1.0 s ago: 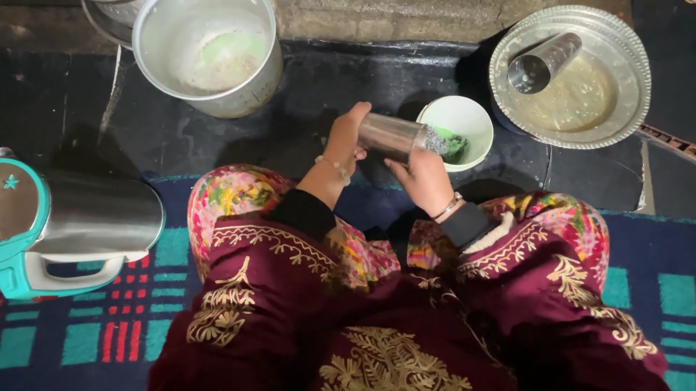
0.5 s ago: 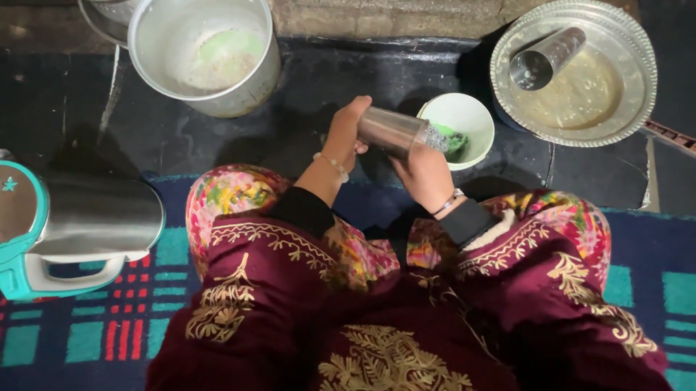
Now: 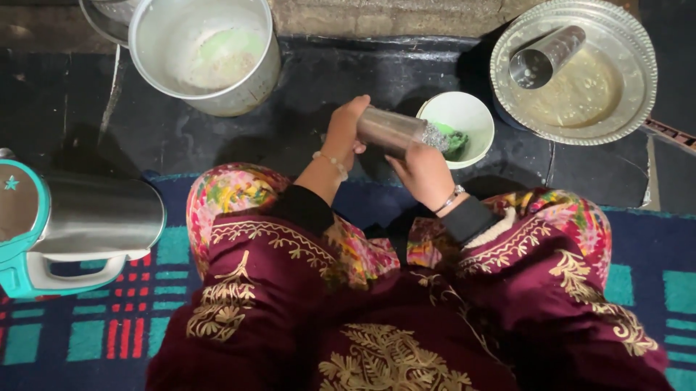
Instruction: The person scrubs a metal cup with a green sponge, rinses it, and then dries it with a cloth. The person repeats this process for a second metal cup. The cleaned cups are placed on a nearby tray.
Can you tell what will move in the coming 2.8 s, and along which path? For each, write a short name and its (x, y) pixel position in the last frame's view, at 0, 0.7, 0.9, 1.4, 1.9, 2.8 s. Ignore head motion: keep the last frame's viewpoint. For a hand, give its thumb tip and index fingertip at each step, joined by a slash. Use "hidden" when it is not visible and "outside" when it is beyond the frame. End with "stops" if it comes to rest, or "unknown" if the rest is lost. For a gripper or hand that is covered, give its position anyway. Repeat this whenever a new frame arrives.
steel tumbler cup: (391, 130) (391, 129) (403, 127) (399, 115) (395, 101) (360, 81)
left hand: (369, 98)/(367, 106) (370, 98)/(370, 109) (393, 105)/(388, 107) (390, 139)/(395, 92) (386, 119)/(386, 79) (359, 97)/(347, 72)
right hand: (388, 161)/(406, 167) (383, 152)/(402, 159) (416, 116)/(405, 125) (388, 143)/(402, 140) (370, 126)/(390, 135) (327, 99)/(364, 113)

